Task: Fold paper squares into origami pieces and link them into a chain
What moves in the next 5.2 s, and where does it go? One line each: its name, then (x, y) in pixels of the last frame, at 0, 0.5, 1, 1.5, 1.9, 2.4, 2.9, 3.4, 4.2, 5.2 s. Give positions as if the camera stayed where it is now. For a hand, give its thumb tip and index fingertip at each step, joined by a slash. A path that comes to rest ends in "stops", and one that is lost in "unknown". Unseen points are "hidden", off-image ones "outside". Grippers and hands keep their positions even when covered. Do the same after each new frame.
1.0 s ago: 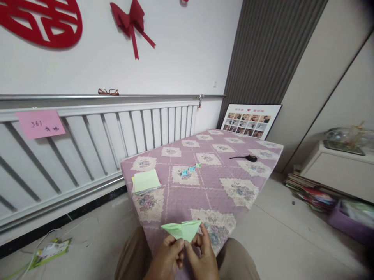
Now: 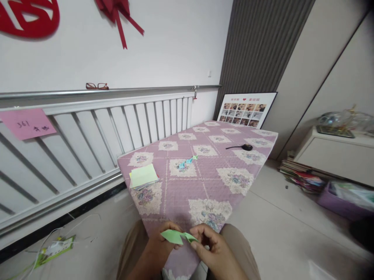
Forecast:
light green origami paper: (177, 237) (177, 243) (184, 236) (186, 239) (186, 232) (182, 226) (184, 239) (184, 238) (184, 241) (181, 241)
left hand: (180, 242)/(179, 236) (185, 245)/(181, 240) (184, 242)/(185, 245) (184, 239)/(184, 248) (178, 237)/(180, 234) (183, 234)/(184, 232) (176, 230)/(180, 229) (173, 229)/(178, 227) (179, 241)/(184, 235) (169, 250)/(180, 240)
right hand: (192, 241)/(191, 239) (193, 241)/(190, 244) (188, 243)/(187, 251) (187, 241)/(186, 248) (187, 237)/(187, 245) (190, 236)/(186, 240) (189, 233)/(185, 227) (194, 236)/(187, 225) (196, 242)/(186, 234) (188, 244)/(180, 240)

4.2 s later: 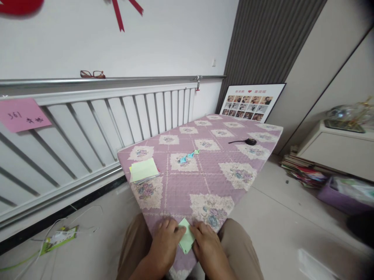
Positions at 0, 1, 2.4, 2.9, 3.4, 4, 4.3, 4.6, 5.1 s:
left hand: (180, 236)/(186, 230) (170, 245)/(182, 235) (176, 236)/(180, 239) (174, 230)/(174, 234) (176, 226)/(173, 231) (178, 229)/(181, 229) (180, 233)/(184, 233) (173, 241)/(184, 236) (178, 242)/(183, 236)
right hand: (198, 238)/(188, 230) (190, 240)/(182, 236) (190, 243)/(184, 238) (191, 231)/(194, 236) (191, 227)/(195, 233) (192, 227)/(194, 229) (198, 227)/(193, 228) (194, 242)/(186, 239) (196, 243)/(187, 239)

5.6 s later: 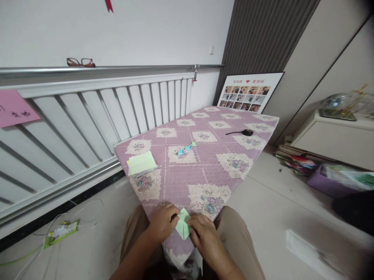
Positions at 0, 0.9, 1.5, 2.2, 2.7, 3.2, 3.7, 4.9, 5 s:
light green origami paper: (183, 224) (181, 224) (182, 224) (183, 219) (181, 216) (183, 221) stops
left hand: (177, 217)/(180, 217) (174, 221)/(179, 221) (174, 221)/(178, 221) (175, 223)/(178, 222) (178, 223)/(179, 221) (176, 220)/(175, 225) (176, 216)/(177, 220) (177, 233)/(184, 224) (176, 235)/(183, 225)
right hand: (193, 229)/(186, 227) (187, 222)/(181, 215) (185, 247)/(181, 217) (183, 230)/(181, 217) (186, 224)/(181, 219) (187, 222)/(186, 227) (189, 219)/(185, 220) (194, 227)/(188, 221) (196, 227)/(190, 220)

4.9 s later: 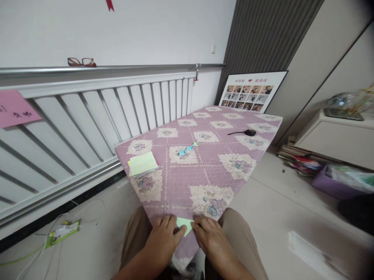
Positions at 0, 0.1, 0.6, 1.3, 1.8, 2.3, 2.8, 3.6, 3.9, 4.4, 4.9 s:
light green origami paper: (185, 226) (185, 225) (182, 225) (182, 227) (184, 222) (184, 231) (187, 239) (183, 242) (185, 240) (188, 255) (193, 251)
left hand: (179, 236)/(186, 226) (177, 238)/(185, 228) (176, 241)/(185, 231) (172, 243)/(183, 235) (182, 224)/(184, 226) (180, 227)/(178, 234) (181, 234)/(179, 242) (177, 234)/(180, 234) (181, 235)/(185, 230) (187, 250)/(188, 239) (192, 249)/(185, 245)
right hand: (196, 230)/(190, 224) (199, 229)/(192, 222) (188, 221)/(187, 221) (189, 223)/(186, 224) (185, 221)/(190, 227) (190, 224)/(189, 229) (191, 235)/(189, 238) (192, 247)/(183, 248) (190, 245)/(187, 251) (190, 255)/(191, 260) (194, 249)/(196, 255)

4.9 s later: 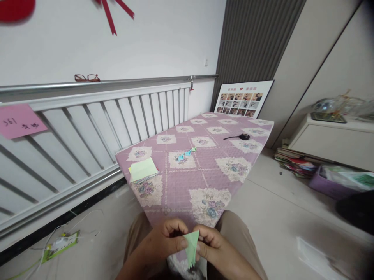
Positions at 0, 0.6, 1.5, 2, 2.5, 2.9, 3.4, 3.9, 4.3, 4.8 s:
light green origami paper: (191, 245) (190, 245) (189, 236) (188, 225) (188, 233) (189, 229) (189, 229) (186, 239) (184, 233) (182, 230)
left hand: (190, 242)/(185, 241) (187, 239)/(180, 243) (189, 242)/(183, 241) (186, 231)/(183, 227) (186, 233)/(182, 208) (189, 239)/(194, 236) (185, 237)/(184, 244) (177, 234)/(177, 223) (177, 231)/(181, 228) (175, 230)/(178, 227)
right hand: (192, 242)/(195, 249) (190, 254)/(186, 252) (188, 249)/(189, 247) (188, 229)/(191, 231) (190, 222)/(195, 230) (191, 221)/(193, 214) (193, 216)/(196, 228) (185, 224)/(188, 231) (183, 221)/(183, 225) (188, 227)/(184, 225)

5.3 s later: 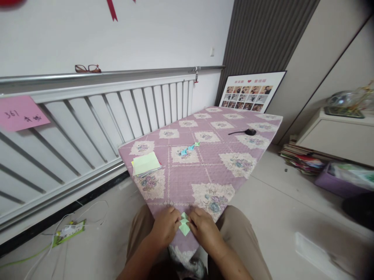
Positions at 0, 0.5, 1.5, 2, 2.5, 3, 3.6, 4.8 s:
left hand: (178, 221)/(179, 223) (179, 226)/(179, 228) (178, 248)/(186, 233) (177, 225)/(179, 216) (179, 226)/(180, 219) (178, 226)/(181, 219) (178, 226)/(181, 225) (176, 229)/(178, 232)
right hand: (190, 221)/(190, 224) (190, 225)/(191, 231) (190, 223)/(187, 216) (190, 224)/(189, 217) (190, 224)/(189, 219) (191, 224)/(190, 219) (191, 225)/(189, 223) (190, 230)/(190, 231)

